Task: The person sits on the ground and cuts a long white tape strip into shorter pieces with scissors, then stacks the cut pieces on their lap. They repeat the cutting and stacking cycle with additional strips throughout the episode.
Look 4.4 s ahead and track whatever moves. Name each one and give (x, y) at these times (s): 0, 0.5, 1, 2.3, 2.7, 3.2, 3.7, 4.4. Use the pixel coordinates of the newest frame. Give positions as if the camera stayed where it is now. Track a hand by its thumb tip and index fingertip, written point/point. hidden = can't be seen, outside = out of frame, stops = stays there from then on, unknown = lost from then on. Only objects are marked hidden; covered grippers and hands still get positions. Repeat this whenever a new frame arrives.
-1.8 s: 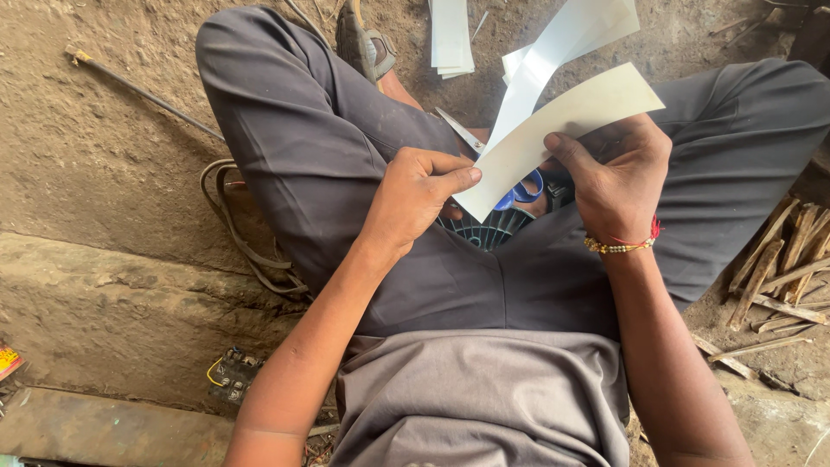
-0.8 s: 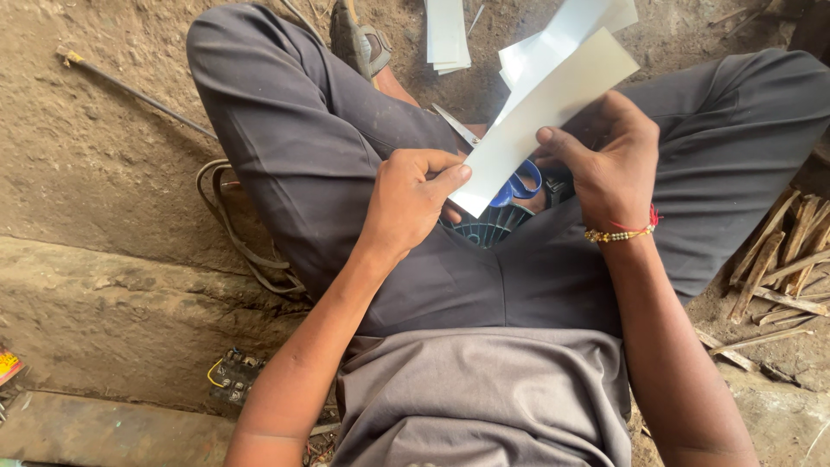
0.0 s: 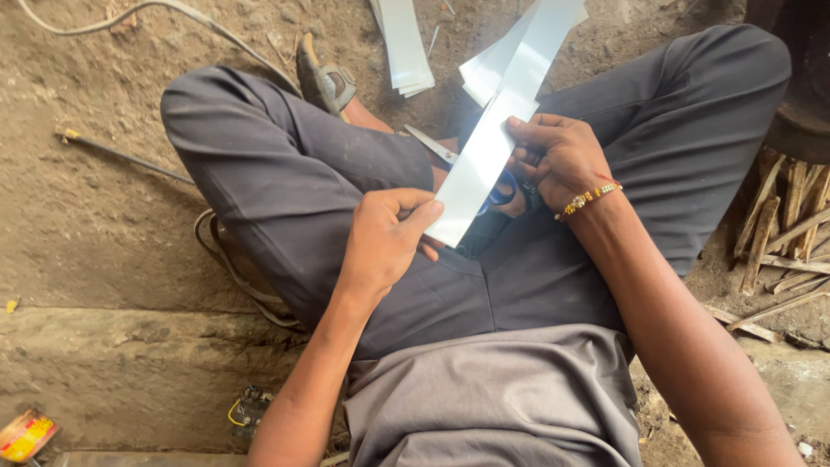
blue-handled scissors: (477, 176) (477, 176) (477, 176) (477, 176) (470, 170) (528, 153) (504, 149) (508, 142)
long white tape strip: (525, 75) (535, 70) (537, 66) (528, 36) (527, 46) outside (494, 30) (505, 42)
short white tape piece: (480, 169) (478, 174) (478, 175) (417, 180) (405, 168) (376, 140) (380, 150) (395, 156)
left hand: (440, 203)/(451, 207) (433, 215)/(445, 217) (434, 217)/(442, 219) (477, 95)/(471, 107) (466, 98)/(466, 117) (426, 67)/(432, 87) (439, 84)/(440, 103) (458, 91)/(459, 111)
right hand: (512, 119)/(514, 128) (519, 103)/(523, 114) (516, 106)/(532, 117) (478, 166)/(498, 164) (488, 188)/(505, 181) (559, 179)/(547, 185) (529, 178)/(517, 176) (531, 176)/(520, 174)

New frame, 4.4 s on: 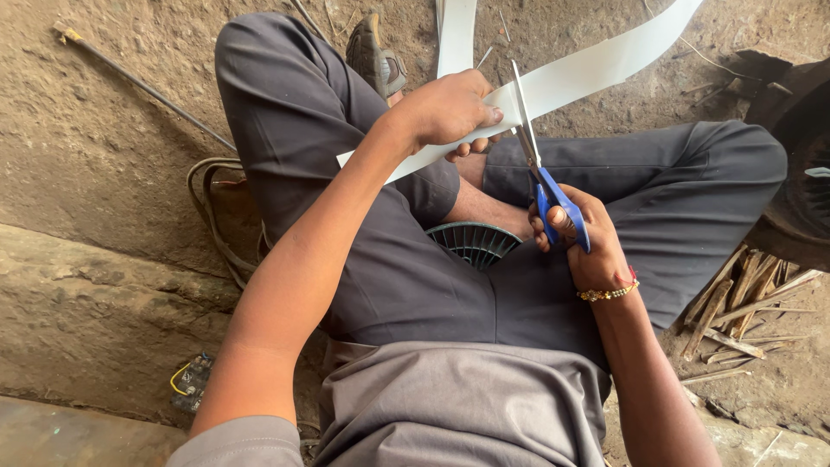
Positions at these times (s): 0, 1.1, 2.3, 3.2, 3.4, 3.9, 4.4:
blue-handled scissors: (539, 171) (539, 169) (537, 171) (501, 199) (499, 199) (508, 206) (508, 206)
long white tape strip: (560, 80) (559, 82) (552, 86) (597, 36) stops
short white tape piece: (423, 156) (424, 156) (425, 149) (430, 113) (442, 125) (416, 92) (419, 83)
short white tape piece: hidden hidden hidden (439, 103) (450, 115) (441, 81) (573, 98)
left hand: (501, 112)/(494, 131) (503, 113)/(497, 131) (505, 117)/(497, 137) (485, 54)/(468, 25) (480, 80)/(467, 57) (447, 45)/(433, 34) (436, 33)/(427, 30)
right hand: (552, 208)/(534, 204) (544, 206)/(537, 205) (537, 210)/(546, 213) (530, 243)/(530, 216) (534, 231)/(525, 222) (461, 154)/(428, 134) (610, 109)/(576, 88)

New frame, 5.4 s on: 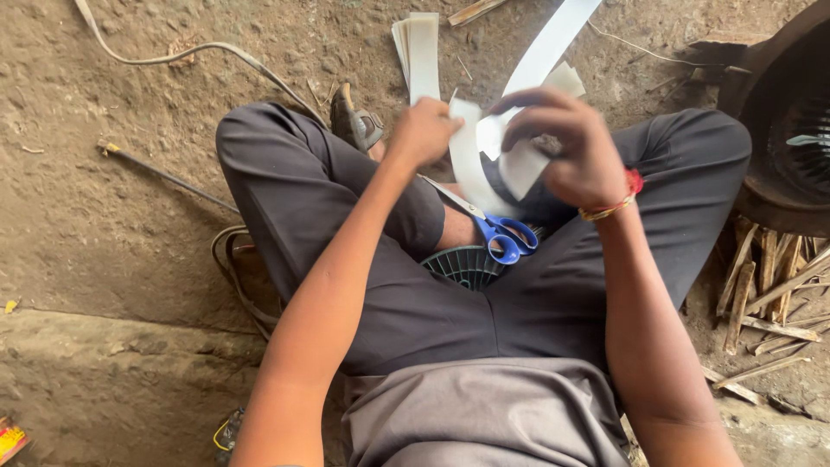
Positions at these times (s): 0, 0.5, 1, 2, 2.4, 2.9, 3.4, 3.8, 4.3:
long white tape strip: (547, 49) (547, 49) (547, 49) (525, 98) (495, 70) (512, 65) (511, 74) (508, 85) (513, 69)
short white tape piece: (467, 158) (458, 214) (457, 219) (452, 168) (504, 122) (498, 147) (505, 137) (505, 138) (508, 131)
short white tape piece: (529, 153) (545, 104) (545, 104) (545, 104) (545, 104) (545, 104) hidden hidden hidden
left hand: (467, 114)/(453, 116) (486, 127)/(488, 142) (492, 120)/(487, 125) (492, 146)/(491, 142) (488, 101)/(478, 100) (504, 106)/(489, 88) (488, 165)/(476, 158) (488, 180)/(473, 167) (486, 178)/(471, 167)
right hand: (543, 163)/(512, 148) (492, 208)/(462, 202) (474, 230)/(450, 218) (455, 232)/(458, 214) (510, 163)/(491, 156) (499, 144)/(504, 136) (510, 123)/(523, 129) (513, 117)/(520, 126) (516, 112)/(521, 127)

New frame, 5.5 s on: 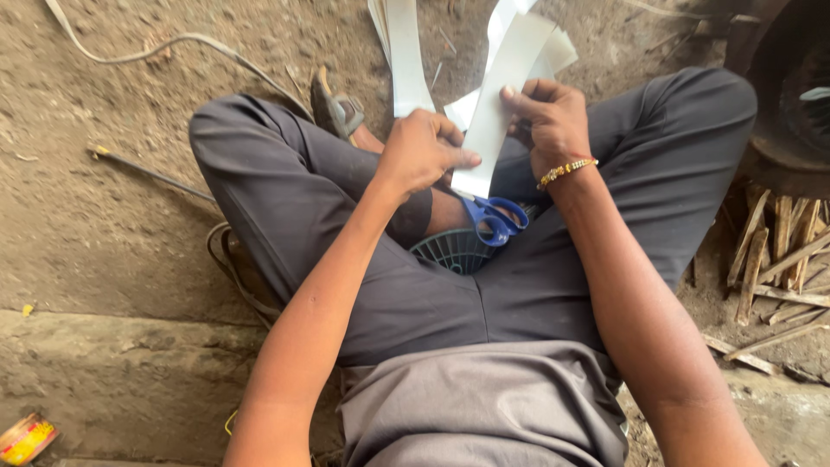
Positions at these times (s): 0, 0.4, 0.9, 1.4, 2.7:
long white tape strip: (506, 16) (551, 3) (555, 13) (550, 28) (503, 37)
short white tape piece: (494, 104) (485, 151) (492, 147) (495, 140) (393, 198)
left hand: (475, 161)/(458, 147) (467, 193)/(456, 190) (471, 185)/(466, 175) (492, 137)/(494, 143) (433, 116)/(435, 129)
right hand: (504, 89)/(511, 100) (504, 91)/(523, 100) (533, 79)/(524, 81) (518, 60)/(516, 65) (498, 228)/(519, 206)

